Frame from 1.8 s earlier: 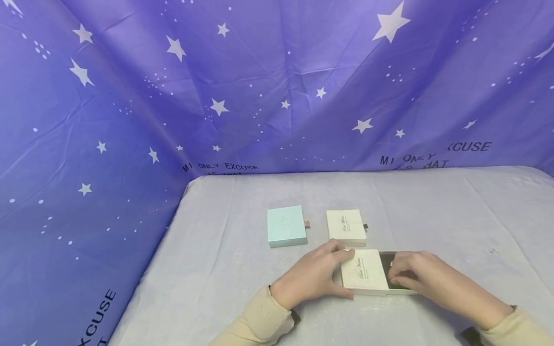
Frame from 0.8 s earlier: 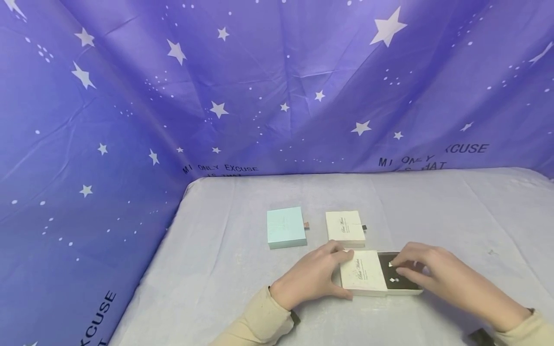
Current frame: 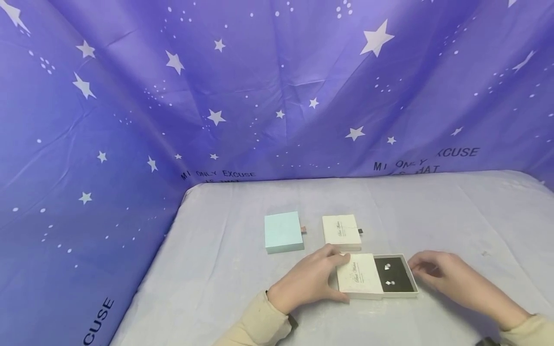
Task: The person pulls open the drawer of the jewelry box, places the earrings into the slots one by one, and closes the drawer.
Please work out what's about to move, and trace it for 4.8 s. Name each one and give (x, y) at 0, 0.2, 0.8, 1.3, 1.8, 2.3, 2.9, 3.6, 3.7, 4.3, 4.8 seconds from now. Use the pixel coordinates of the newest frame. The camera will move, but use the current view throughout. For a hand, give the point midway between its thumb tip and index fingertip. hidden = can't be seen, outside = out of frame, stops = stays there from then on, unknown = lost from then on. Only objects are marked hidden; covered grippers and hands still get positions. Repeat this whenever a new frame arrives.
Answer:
right hand: (419, 274) (418, 277) (420, 277) (412, 276) (404, 278) (400, 278) (388, 279) (381, 263) (378, 262) (366, 278) (374, 276)

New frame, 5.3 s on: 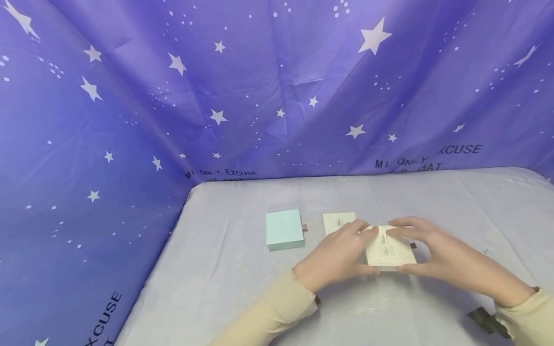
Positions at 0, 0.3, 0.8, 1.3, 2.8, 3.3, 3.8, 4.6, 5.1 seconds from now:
cream jewelry box with drawer: (390, 247) (401, 239) (408, 232) (408, 233) (403, 231) stops
left hand: (386, 250) (395, 240) (403, 232) (405, 236) (379, 228) (349, 228) (315, 221) (294, 225) (292, 229)
right hand: (401, 253) (409, 243) (416, 235) (416, 237) (386, 226) (359, 226) (333, 224) (308, 226) (303, 231)

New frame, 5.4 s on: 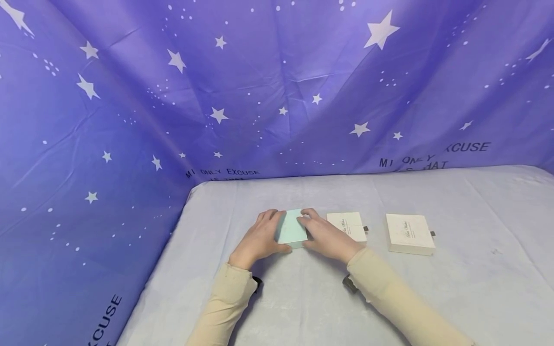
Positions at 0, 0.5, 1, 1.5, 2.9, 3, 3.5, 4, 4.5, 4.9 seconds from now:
mint jewelry box with drawer: (290, 229) (290, 229) (293, 228) (299, 230) (327, 259) (330, 262) (343, 270) stops
left hand: (295, 231) (295, 232) (298, 233) (304, 236) (331, 265) (334, 267) (345, 274) stops
right hand: (307, 232) (308, 231) (311, 231) (318, 234) (349, 267) (351, 270) (363, 276) (364, 279) (371, 269) (371, 276)

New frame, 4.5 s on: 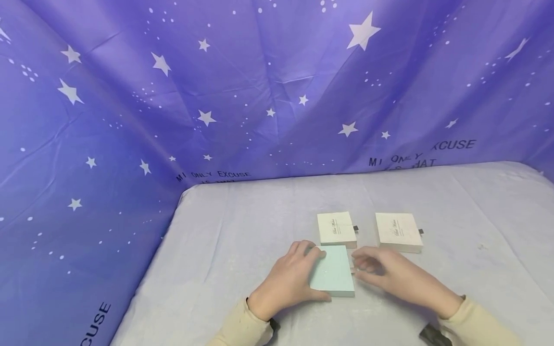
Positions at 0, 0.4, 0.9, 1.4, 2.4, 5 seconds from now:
right hand: (360, 268) (360, 275) (360, 275) (374, 274) (410, 275) unknown

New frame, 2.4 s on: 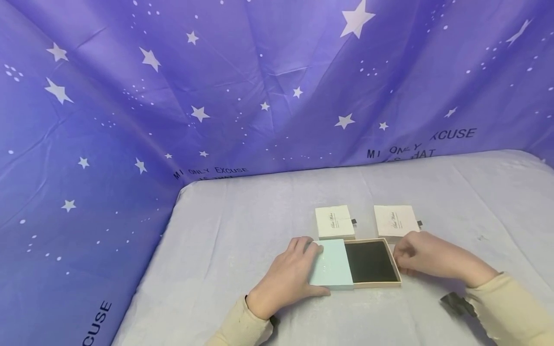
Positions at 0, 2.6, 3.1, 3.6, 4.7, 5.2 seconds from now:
small silver earring: hidden hidden hidden (472, 222) (383, 242) (362, 258)

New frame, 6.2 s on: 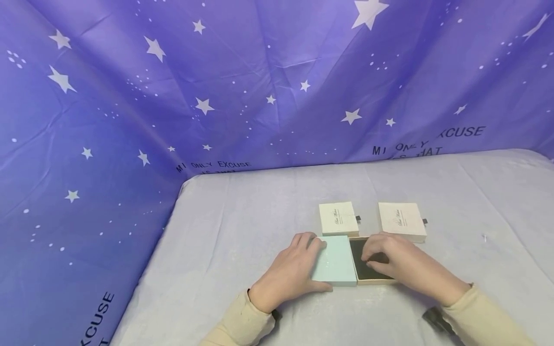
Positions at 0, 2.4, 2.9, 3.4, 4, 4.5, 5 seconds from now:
small silver earring: (484, 237) hidden hidden hidden (472, 225) (462, 220) (450, 223)

